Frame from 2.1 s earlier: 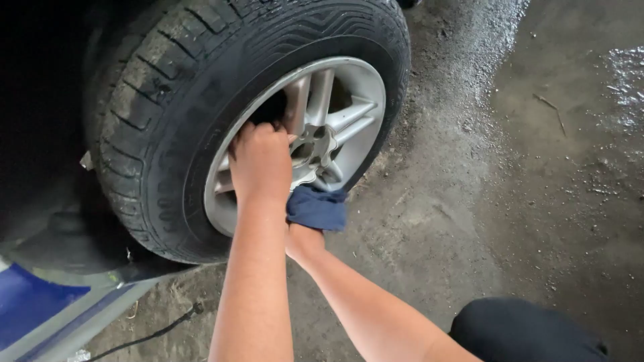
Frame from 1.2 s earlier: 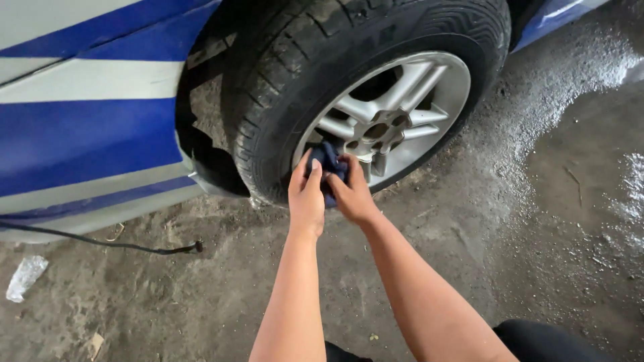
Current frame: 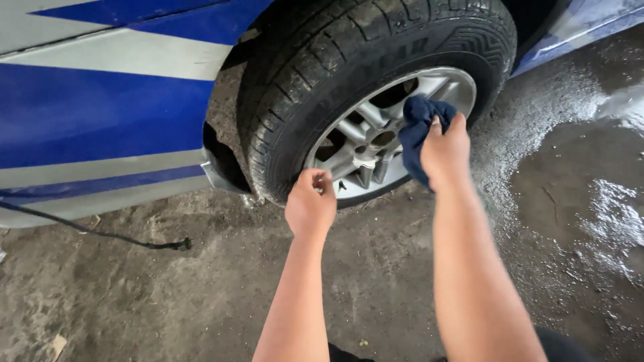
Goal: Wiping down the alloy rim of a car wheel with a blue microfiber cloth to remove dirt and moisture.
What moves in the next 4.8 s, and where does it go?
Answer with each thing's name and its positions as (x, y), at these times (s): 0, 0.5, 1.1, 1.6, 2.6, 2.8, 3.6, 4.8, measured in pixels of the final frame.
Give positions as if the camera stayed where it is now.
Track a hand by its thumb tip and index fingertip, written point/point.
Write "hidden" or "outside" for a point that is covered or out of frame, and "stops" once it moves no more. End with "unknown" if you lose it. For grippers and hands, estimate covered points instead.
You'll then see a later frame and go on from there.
dark blue microfiber cloth: (421, 131) (338, 176) (335, 190) (334, 194) (344, 184) (335, 189) (332, 186) (334, 183)
left hand: (328, 175)/(326, 176) (325, 185)/(317, 168) (320, 191)/(320, 165) (317, 193)/(318, 166) (324, 189)/(316, 167) (327, 187)/(319, 167) (326, 189)/(319, 168) (320, 184)/(316, 166)
right hand: (437, 118)/(454, 115) (331, 187)/(343, 187) (325, 187)/(337, 191) (325, 181)/(335, 179) (354, 171)/(362, 174) (339, 178)/(347, 177) (336, 181)/(343, 178) (341, 193)/(335, 173)

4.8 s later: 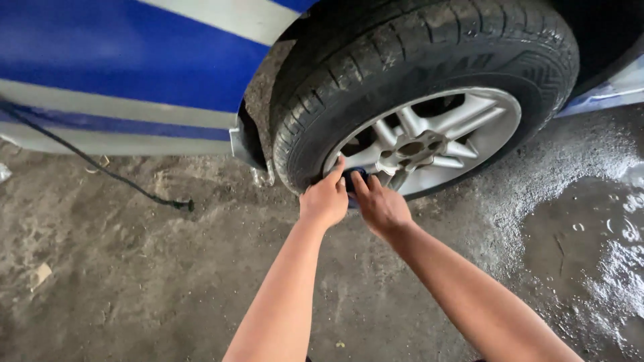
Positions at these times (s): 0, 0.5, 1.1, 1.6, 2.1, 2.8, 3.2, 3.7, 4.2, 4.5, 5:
dark blue microfiber cloth: (353, 182) (365, 182) (380, 189) (369, 198) (382, 175) (370, 180) (374, 173) (354, 184) (359, 180) (367, 177) (379, 176)
left hand: (342, 179)/(340, 160) (343, 188)/(347, 181) (353, 170)/(351, 185) (376, 166)/(369, 171) (362, 175)/(359, 184) (328, 182)/(338, 162) (323, 185)/(338, 163) (323, 186)/(338, 163) (320, 187)/(338, 160) (321, 188)/(339, 160) (326, 186)/(340, 159)
right hand: (358, 193)/(357, 172) (366, 202)/(374, 174) (367, 192)/(388, 178) (379, 165)/(383, 184) (367, 187)/(385, 182) (365, 206)/(367, 202) (373, 200)/(374, 194) (374, 205)/(369, 206) (370, 205)/(368, 210) (377, 201)/(381, 212) (384, 195)/(395, 197)

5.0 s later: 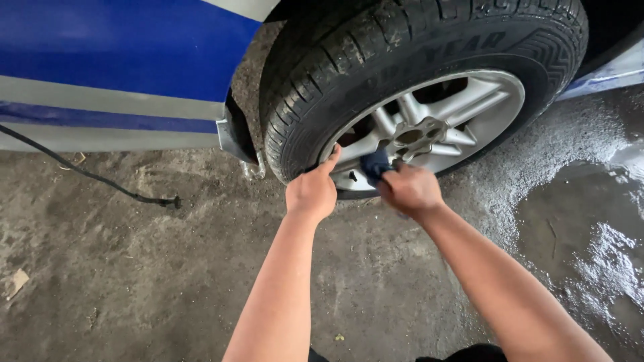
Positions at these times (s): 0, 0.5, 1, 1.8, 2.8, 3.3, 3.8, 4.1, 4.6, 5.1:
dark blue microfiber cloth: (376, 166) (346, 168) (345, 170) (358, 150) (352, 153) (363, 151) (357, 153) (348, 150) (350, 147) (356, 151)
left hand: (325, 178)/(338, 149) (322, 175)/(330, 173) (336, 165)/(323, 166) (327, 170)/(323, 169) (330, 170)/(322, 168) (329, 171)/(325, 169) stops
right hand: (382, 185)/(394, 187) (343, 198)/(354, 197) (340, 180)/(354, 187) (362, 168)/(362, 169) (357, 167)/(359, 174) (359, 158)/(378, 154) (354, 175)/(352, 165) (331, 163)/(346, 151) (340, 161)/(347, 148) (356, 185)/(354, 169)

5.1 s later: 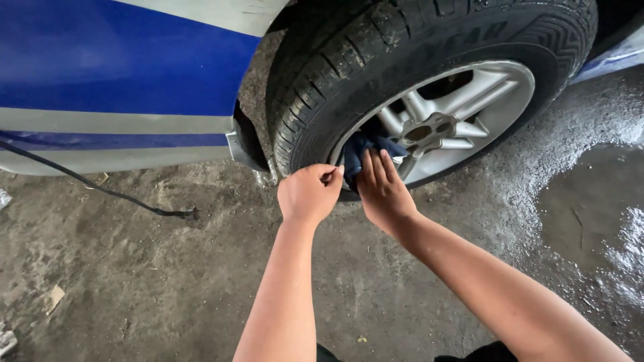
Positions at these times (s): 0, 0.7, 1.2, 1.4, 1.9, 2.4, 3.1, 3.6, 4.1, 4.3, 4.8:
dark blue microfiber cloth: (364, 151) (356, 176) (356, 161) (354, 159) (357, 159) (365, 141) (379, 133) (372, 136) (380, 134) (398, 122) (396, 134)
left hand: (341, 172)/(339, 173) (345, 170)/(336, 176) (317, 153)/(325, 184) (314, 150)/(325, 185) (319, 149)/(321, 190) (319, 149)/(316, 188) (320, 147)/(334, 186) (313, 150)/(330, 185) (332, 146)/(335, 176) (369, 147)/(360, 142) (371, 158)/(360, 136)
right hand: (367, 185)/(364, 169) (354, 149)/(356, 142) (355, 154)/(345, 161) (360, 137)/(343, 160) (349, 150)/(345, 169) (357, 130)/(348, 126) (340, 171)/(363, 143) (370, 172)/(371, 144) (368, 153)/(384, 142) (377, 168)/(386, 141) (373, 166)/(389, 136)

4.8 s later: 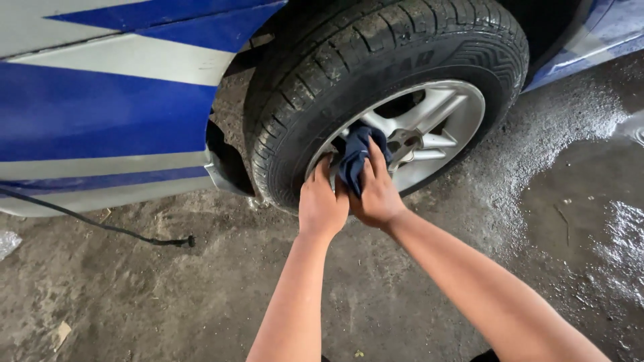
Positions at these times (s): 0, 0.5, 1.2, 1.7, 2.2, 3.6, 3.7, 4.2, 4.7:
dark blue microfiber cloth: (360, 151) (365, 155) (362, 174) (376, 147) (384, 141) (360, 161) (375, 144) (386, 129) (388, 124)
left hand: (339, 175)/(329, 155) (348, 189)/(337, 170) (334, 194)/(326, 168) (338, 192)/(329, 168) (339, 193)/(330, 166) (342, 189)/(331, 161) (344, 193)/(332, 163) (349, 193)/(331, 164) (340, 197)/(327, 166)
right hand: (342, 182)/(354, 153) (348, 190)/(358, 160) (359, 192)/(360, 191) (357, 189)/(362, 157) (372, 160)/(376, 134) (353, 157)/(371, 117) (362, 158)/(378, 118) (368, 156)/(381, 120) (386, 130)/(390, 104)

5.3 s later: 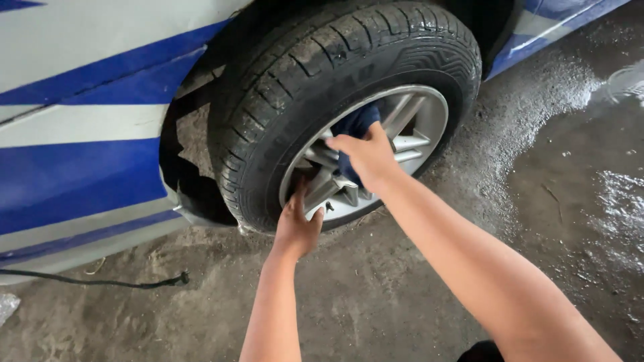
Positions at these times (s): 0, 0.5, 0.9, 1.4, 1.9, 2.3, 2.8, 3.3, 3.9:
dark blue microfiber cloth: (356, 131) (353, 135) (343, 149) (342, 146) (362, 143) (348, 152) (352, 132) (400, 101) (360, 148)
left hand: (322, 213)/(304, 187) (325, 211)/(303, 179) (322, 209)/(303, 182) (322, 208)/(306, 185) (338, 185)/(326, 180) (325, 169)/(312, 165) (306, 143)/(292, 140) (310, 164)/(307, 154) (309, 167)/(306, 164)
right hand: (331, 146)/(341, 128) (347, 167)/(355, 125) (336, 155)/(347, 130) (340, 150)/(359, 136) (356, 146)/(380, 129) (347, 174)/(353, 151) (344, 139)/(356, 119) (392, 117)/(408, 93) (365, 133)/(385, 128)

